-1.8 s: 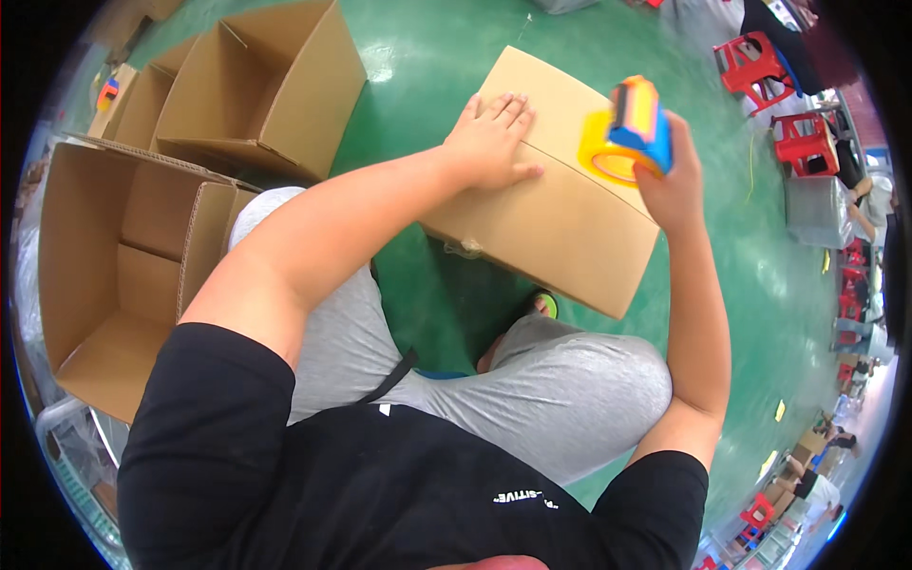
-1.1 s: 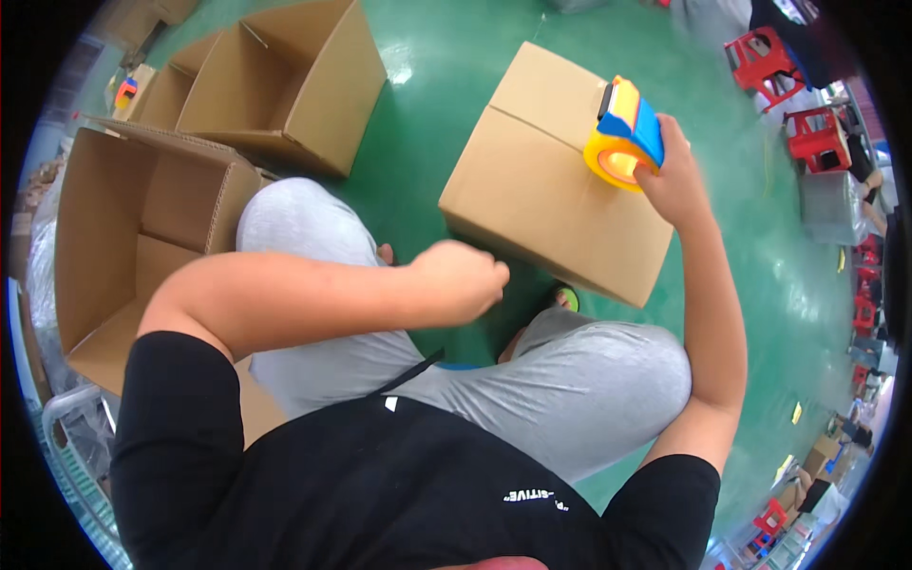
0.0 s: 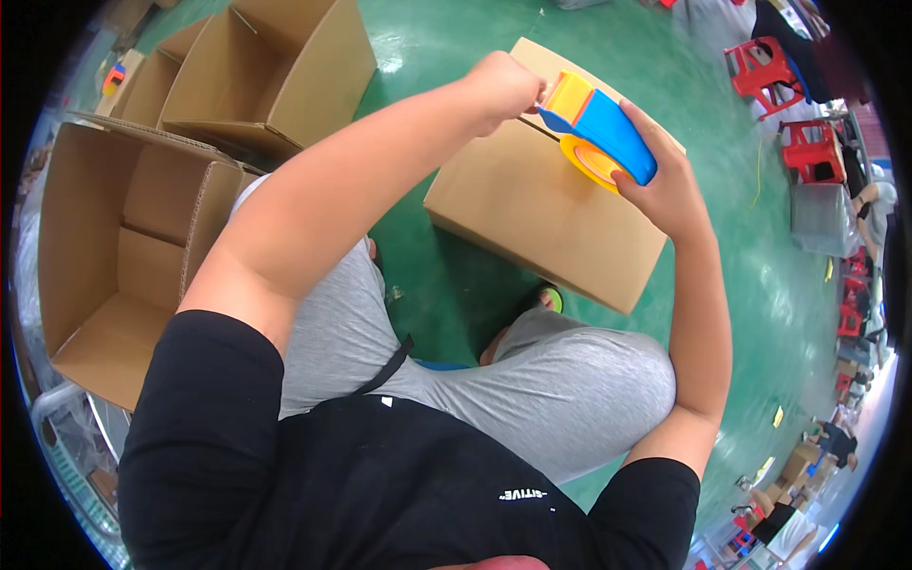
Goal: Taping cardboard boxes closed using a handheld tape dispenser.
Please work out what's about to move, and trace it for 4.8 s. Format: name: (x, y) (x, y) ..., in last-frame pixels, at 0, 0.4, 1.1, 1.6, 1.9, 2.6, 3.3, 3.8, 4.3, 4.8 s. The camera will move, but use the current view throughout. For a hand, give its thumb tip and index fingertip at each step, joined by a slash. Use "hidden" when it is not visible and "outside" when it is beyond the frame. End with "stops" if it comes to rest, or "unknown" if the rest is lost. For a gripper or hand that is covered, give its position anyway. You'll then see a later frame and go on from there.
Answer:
brown cardboard box: (549, 192) (549, 192) (549, 192) (549, 192) (549, 192) (567, 174) (580, 182) (620, 192) (634, 186) (635, 182)
blue and orange tape dispenser: (598, 131) (612, 155) (604, 159) (616, 166) (607, 158) (614, 154) (726, 230) (729, 243) (729, 242) (738, 269)
left hand: (539, 79)/(537, 91) (422, 71)/(423, 84) (438, 95)/(438, 105) (450, 96)/(447, 108) (479, 119)/(476, 134) (618, 56)/(597, 43) (615, 86)/(586, 81) (647, 93)/(612, 74) (680, 240)/(707, 181) (662, 225)/(687, 173)
right hand: (626, 178)/(627, 107) (649, 189)/(636, 129) (639, 189)/(624, 133) (649, 196)/(637, 138) (644, 190)/(631, 132) (653, 196)/(639, 132) (755, 259)/(744, 203) (749, 274)/(750, 232) (746, 272)/(748, 232) (751, 292)/(753, 257)

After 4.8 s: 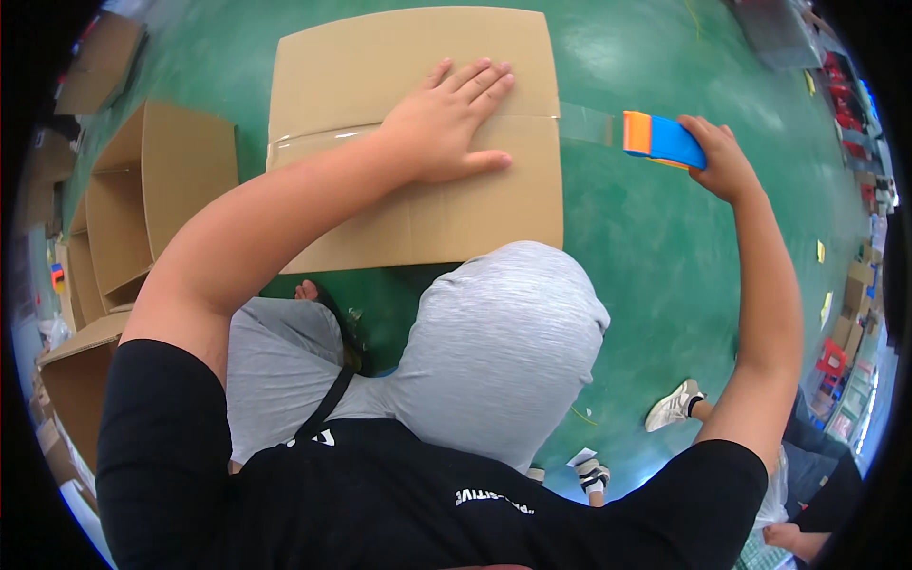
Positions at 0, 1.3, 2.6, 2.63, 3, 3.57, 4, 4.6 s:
brown cardboard box: (416, 142) (432, 136) (344, 214) stops
blue and orange tape dispenser: (663, 140) (648, 223) (417, 303) (409, 311) (377, 330) (503, 311) (479, 301) (483, 299)
left hand: (503, 152)/(508, 74) (503, 20)/(459, 22) (321, 305)/(356, 270) (308, 313)/(356, 288) (318, 337)/(336, 327) (244, 277)/(257, 278) (257, 270)/(267, 271) (284, 267)/(303, 279)
right hand: (694, 161)/(675, 118) (635, 236)/(660, 224) (461, 338)/(441, 290) (459, 339)/(428, 296) (431, 355)/(385, 317) (548, 341)/(528, 297) (532, 326)/(508, 291) (535, 320)/(509, 286)

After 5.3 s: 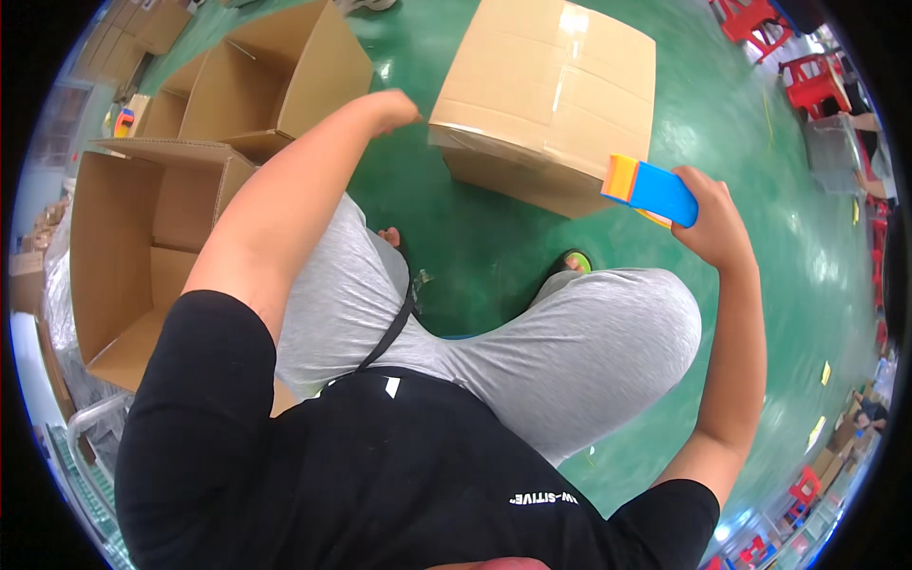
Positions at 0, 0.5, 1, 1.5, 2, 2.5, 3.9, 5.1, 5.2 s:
brown cardboard box: (544, 103) (541, 112) (533, 116) (531, 121) (534, 120) (513, 127) (527, 121) stops
blue and orange tape dispenser: (648, 191) (650, 193) (656, 194) (680, 198) (659, 200) (683, 213) (592, 73) stops
left hand: (433, 119)/(414, 113) (561, 114)/(577, 88) (555, 119)/(572, 90) (569, 119)/(559, 87) (575, 139)/(560, 89) (553, 138)/(542, 89) (569, 136)/(545, 75) (434, 142)/(433, 154) (434, 143)/(432, 154)
right hand: (686, 226)/(679, 185) (692, 230)/(679, 189) (697, 227)/(685, 195) (724, 237)/(710, 194) (700, 231)/(688, 197) (716, 244)/(706, 206) (646, 180)/(637, 218) (614, 195)/(603, 204) (615, 196)/(605, 205)

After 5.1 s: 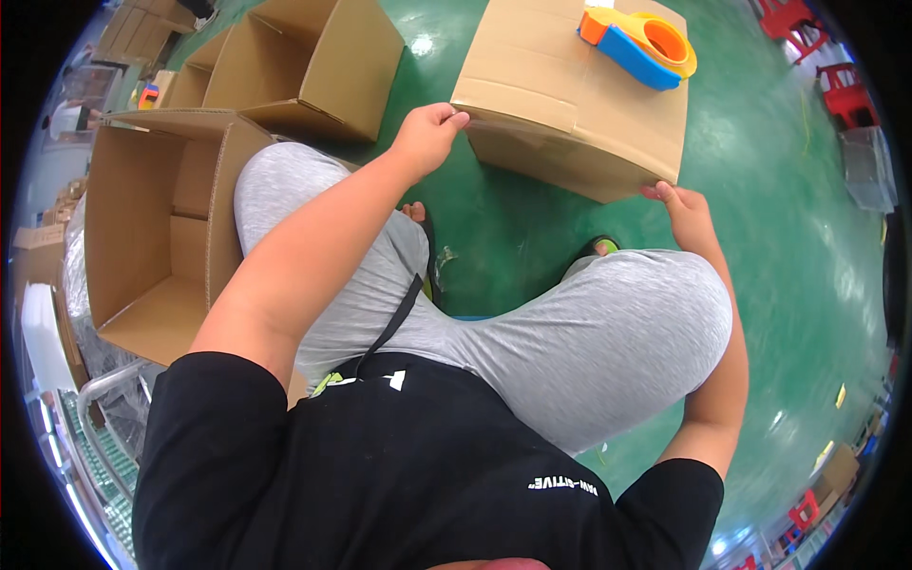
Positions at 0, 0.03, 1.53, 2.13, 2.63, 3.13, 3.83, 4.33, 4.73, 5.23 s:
brown cardboard box: (570, 97) (574, 97) (588, 82) (583, 136) (599, 128) (538, 47) (594, 83) stops
blue and orange tape dispenser: (638, 47) (638, 47) (638, 47) (632, 76) (641, 69) (701, 31) (627, 48) (649, 88) (658, 72) (633, 67)
left hand: (466, 115)/(465, 127) (467, 115)/(465, 127) (530, 129)/(502, 74) (538, 82)/(534, 71) (527, 58)/(493, 66) (480, 58)/(464, 86) (589, 144)/(580, 136) (602, 74)/(603, 92) (627, 96)/(637, 78) (585, 44)/(596, 67)
right hand: (660, 183)/(648, 192) (661, 184)/(649, 194) (701, 116)/(702, 73) (688, 116)/(672, 80) (685, 99)/(687, 59) (712, 65)/(741, 34) (670, 98)/(682, 30) (676, 139)/(687, 80) (681, 126)/(694, 69) (663, 113)/(654, 57)

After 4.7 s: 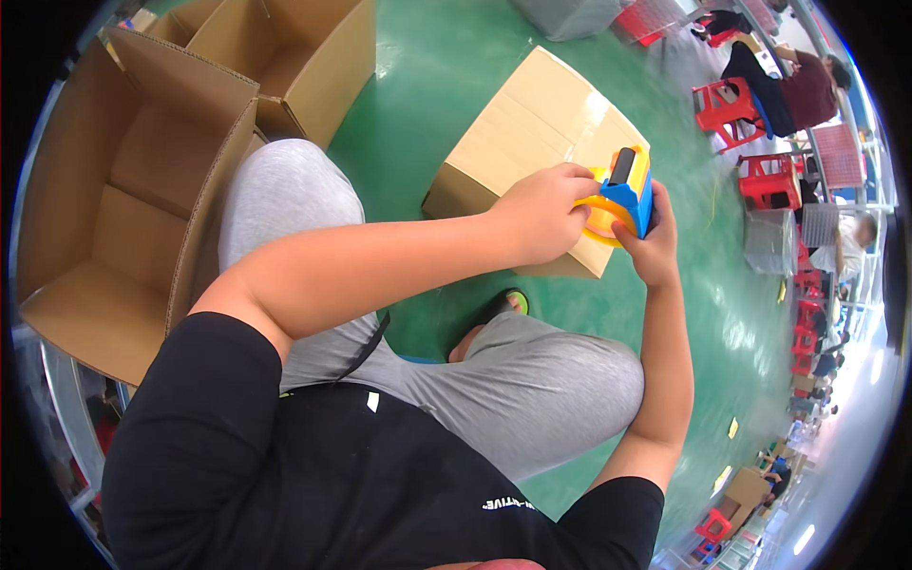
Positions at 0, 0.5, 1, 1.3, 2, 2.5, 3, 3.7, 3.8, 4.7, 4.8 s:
brown cardboard box: (534, 157) (534, 157) (534, 157) (534, 157) (534, 157) (534, 157) (534, 157) (530, 186) (527, 183) (529, 174) (537, 170)
blue and orange tape dispenser: (620, 195) (584, 183) (585, 194) (566, 173) (638, 283) (632, 290) (619, 290) (617, 293) (617, 289) (600, 309) (628, 283)
left hand: (584, 201)/(593, 186) (566, 154)/(561, 167) (557, 159)/(547, 163) (526, 135)/(524, 140) (396, 118)/(390, 124) (388, 135)/(379, 145) (417, 165)/(414, 174) (506, 242)/(552, 204) (497, 239)/(550, 204) stops
right hand: (611, 223)/(634, 180) (601, 211)/(609, 169) (596, 234)/(608, 184) (572, 211)/(587, 164) (656, 310)/(659, 271) (652, 317)/(650, 278) (636, 315)/(634, 279) (634, 317)/(633, 280) (634, 320)/(631, 282) (599, 322)/(613, 298) (605, 299)/(632, 287)

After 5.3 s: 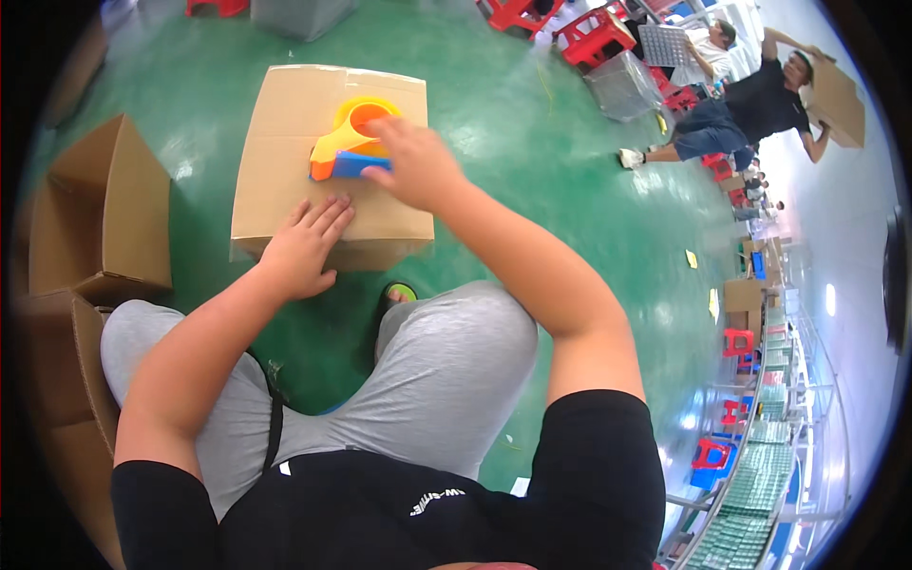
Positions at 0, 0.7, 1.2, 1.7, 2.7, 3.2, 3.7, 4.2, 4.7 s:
brown cardboard box: (335, 168) (335, 168) (335, 168) (338, 176) (349, 160) (376, 159) (351, 169) (436, 2) (354, 138)
blue and orange tape dispenser: (353, 142) (363, 136) (363, 136) (363, 136) (363, 136) (399, 120) (478, 124) hidden hidden
left hand: (330, 272)/(349, 210) (336, 255)/(349, 200) (223, 213)/(253, 236) (249, 225)/(243, 246) (256, 177)/(261, 188) (267, 139)/(306, 143) (219, 185)/(253, 176) (239, 83)/(252, 87) (166, 69)/(207, 92)
right hand: (372, 169)/(382, 126) (431, 228)/(418, 246) (429, 233)/(422, 237) (440, 239)/(444, 245) (397, 207)/(399, 214) (417, 135)/(413, 96) (457, 103)/(452, 104) (547, 99)/(523, 87) (509, 43)/(487, 44)

